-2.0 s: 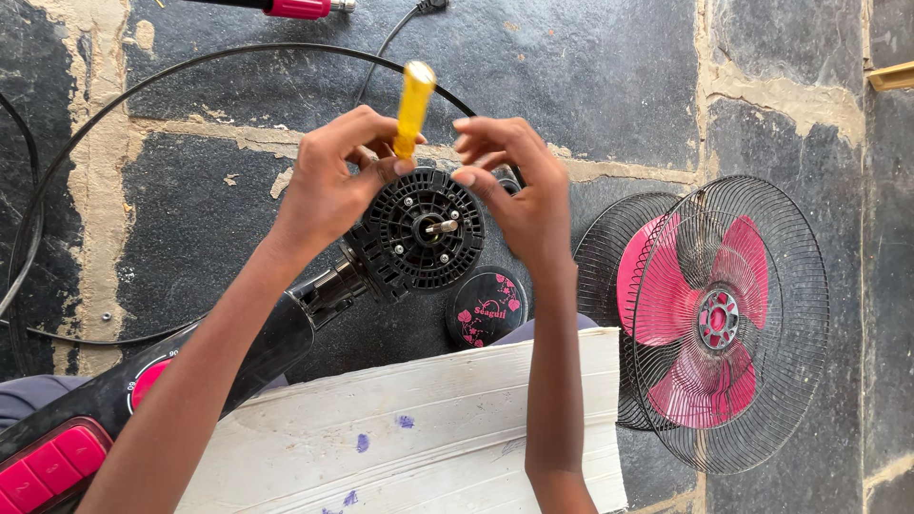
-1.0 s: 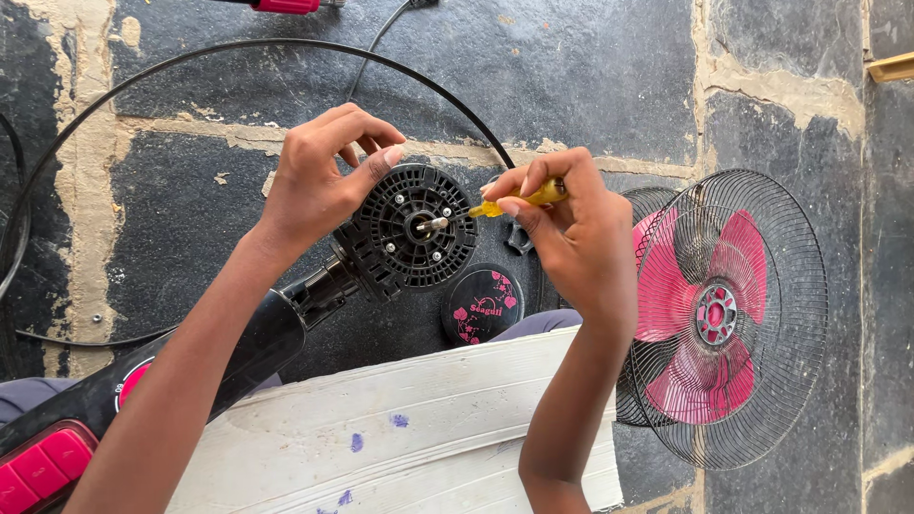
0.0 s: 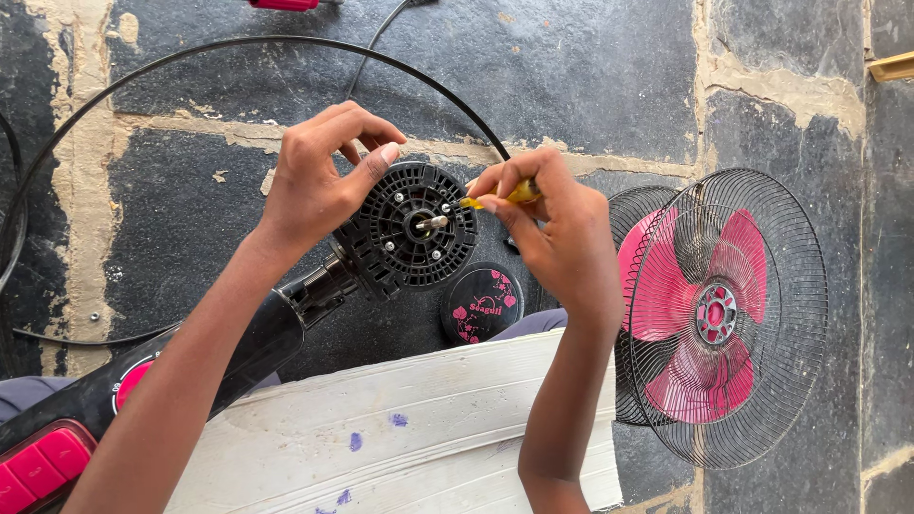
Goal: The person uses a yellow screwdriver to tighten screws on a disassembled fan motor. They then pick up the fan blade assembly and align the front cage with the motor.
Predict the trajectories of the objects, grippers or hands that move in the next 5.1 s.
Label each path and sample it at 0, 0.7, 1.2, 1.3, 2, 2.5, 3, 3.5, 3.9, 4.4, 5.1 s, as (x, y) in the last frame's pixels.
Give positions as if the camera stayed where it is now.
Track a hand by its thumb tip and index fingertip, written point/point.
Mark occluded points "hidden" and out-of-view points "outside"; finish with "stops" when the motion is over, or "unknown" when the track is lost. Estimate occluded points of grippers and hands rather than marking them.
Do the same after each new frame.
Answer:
left hand: (394, 148)/(398, 148) (475, 206)/(474, 173) (468, 204)/(474, 184) (467, 204)/(475, 183) (468, 212)/(468, 188) stops
right hand: (488, 196)/(508, 190) (467, 211)/(479, 173) (500, 197)/(488, 170) (509, 195)/(497, 170) (504, 203)/(491, 168) (499, 200)/(490, 169) (488, 200)/(494, 172) (483, 202)/(492, 171) (482, 200)/(492, 172) (485, 198)/(495, 170) (484, 196)/(499, 168)

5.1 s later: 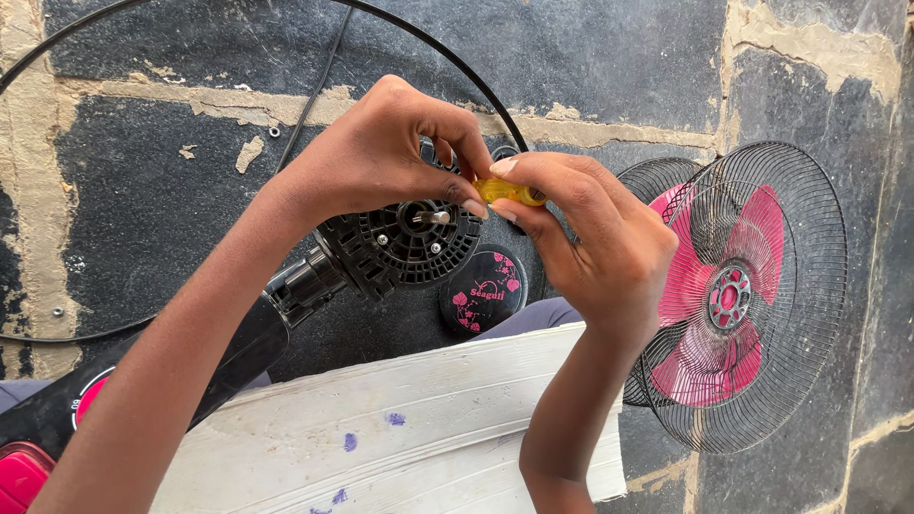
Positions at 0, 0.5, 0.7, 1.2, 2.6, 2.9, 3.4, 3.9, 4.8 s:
left hand: (477, 205)/(480, 178) (482, 205)/(477, 177) (485, 205)/(476, 173) (487, 206)/(492, 172) (485, 207)/(493, 190) (481, 199)/(486, 182) (482, 206)/(487, 186) (479, 208)/(498, 184) (472, 203)/(490, 188)
right hand: (499, 194)/(521, 163) (504, 187)/(522, 161) (508, 187)/(519, 160) (482, 190)/(496, 142) (492, 177)/(514, 143) (491, 167)/(517, 139) (486, 163)/(513, 135) (488, 176)/(512, 141) (485, 180)/(495, 153)

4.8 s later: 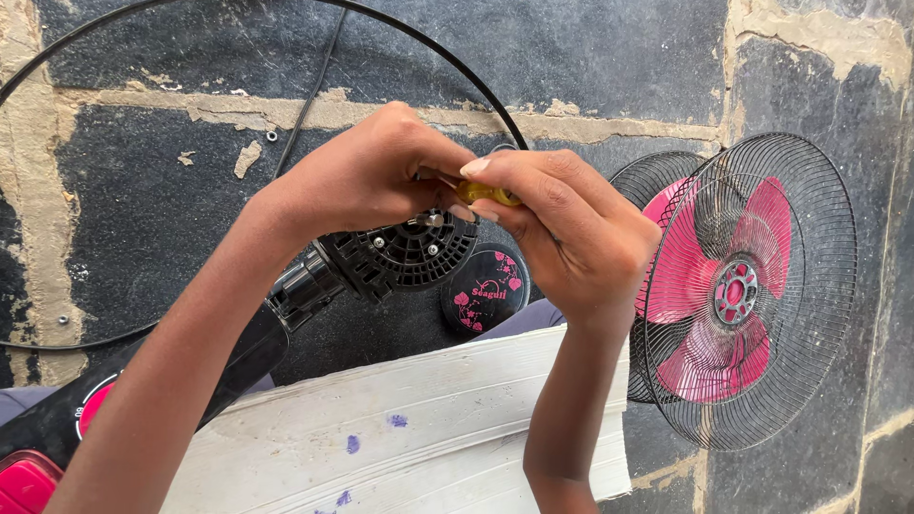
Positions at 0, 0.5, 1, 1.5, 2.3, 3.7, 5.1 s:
yellow screwdriver: (477, 193) (476, 203) (475, 201) (302, 11) (308, 16) (329, 28) (508, 144)
small silver screw: hidden hidden hidden (446, 194) (466, 189) (449, 184) hidden
left hand: (468, 207)/(485, 191) (463, 215)/(484, 197) (461, 207)/(485, 195) (324, 11)/outside (335, 47)/(336, 23) (341, 53)/(344, 27) (492, 173)/(502, 135)
right hand: (477, 187)/(486, 159) (475, 197)/(487, 171) (472, 195)/(478, 172) (455, 199)/(449, 180) (473, 196)/(475, 177) (470, 199)/(457, 182) (481, 144)/(510, 118)

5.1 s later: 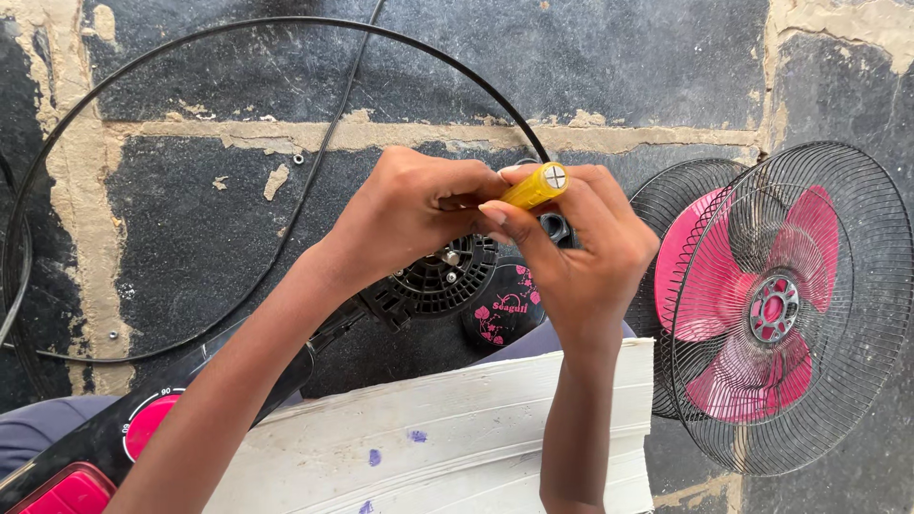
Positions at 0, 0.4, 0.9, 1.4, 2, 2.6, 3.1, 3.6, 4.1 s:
yellow screwdriver: (518, 196) (519, 198) (518, 195) (516, 196) (507, 213) (510, 221) (503, 224) (507, 231) (500, 233)
left hand: (503, 219)/(513, 184) (491, 214)/(514, 182) (487, 216)/(514, 184) (484, 214)/(511, 188) (480, 231)/(487, 219) (487, 235)/(508, 220) (487, 239)/(502, 228) (487, 243)/(511, 222) (489, 249)/(509, 228)
right hand: (491, 200)/(519, 175) (482, 202)/(516, 181) (480, 201)/(519, 175) (474, 199)/(516, 176) (489, 225)/(538, 179) (497, 224)/(532, 192) (493, 229)/(520, 191) (484, 241)/(530, 208) (477, 245)/(523, 207)

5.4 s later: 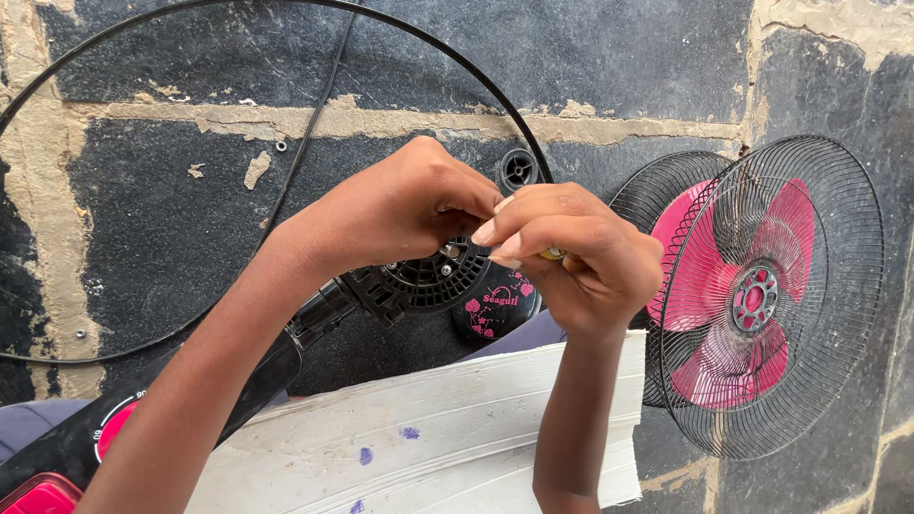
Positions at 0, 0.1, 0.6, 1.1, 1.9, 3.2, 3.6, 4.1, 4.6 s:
yellow screwdriver: (511, 237) (511, 235) (511, 244) (509, 246) (508, 242) (529, 226) (519, 218) (507, 218) (485, 226)
left hand: (470, 225)/(499, 229) (468, 226)/(496, 229) (469, 229)/(496, 230) (472, 228)/(495, 228) (470, 230)/(505, 226) (478, 239)/(497, 210) (476, 246)/(496, 212) (478, 230)/(491, 210) (467, 224)/(478, 202)
right hand: (499, 244)/(517, 236) (499, 239)/(515, 235) (489, 250)/(506, 245) (491, 272)/(496, 236) (494, 255)/(524, 223) (485, 216)/(523, 197) (497, 218)/(562, 181) (492, 248)/(555, 200) (469, 259)/(511, 223)

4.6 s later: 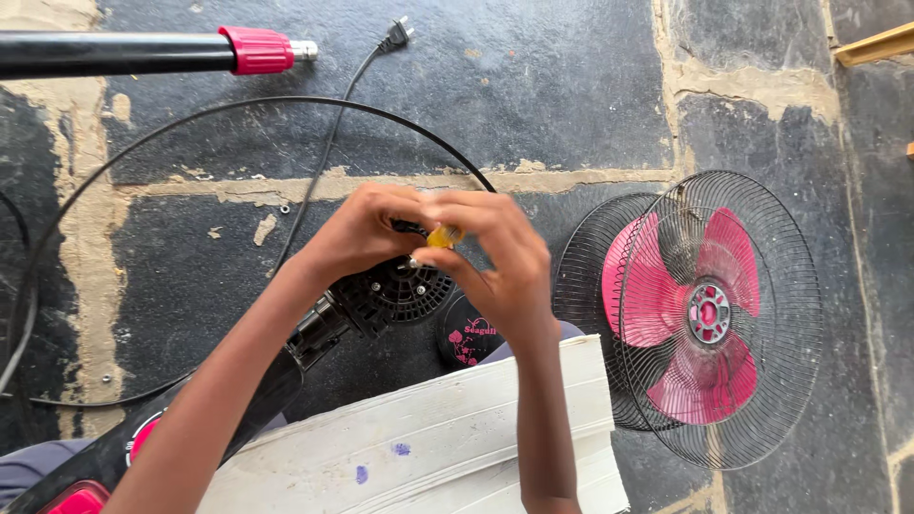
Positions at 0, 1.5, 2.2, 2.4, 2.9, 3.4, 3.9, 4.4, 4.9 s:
yellow screwdriver: (440, 238) (436, 227) (446, 232) (451, 231) (441, 232) (444, 223) (453, 234) (455, 241) (476, 226)
left hand: (434, 247)/(439, 228) (432, 241)/(423, 219) (432, 245)/(438, 220) (434, 240)/(429, 221) (431, 246)/(433, 225) (426, 240)/(425, 223) (429, 239)/(422, 224) (426, 237)/(432, 227) (430, 235)/(442, 225)
right hand: (422, 255)/(445, 220) (427, 240)/(421, 205) (465, 235)/(421, 229) (464, 236)/(442, 240) (475, 235)/(420, 227) (444, 230)/(430, 226) (453, 240)/(436, 234) (451, 246)/(439, 240) (482, 237)/(462, 227)

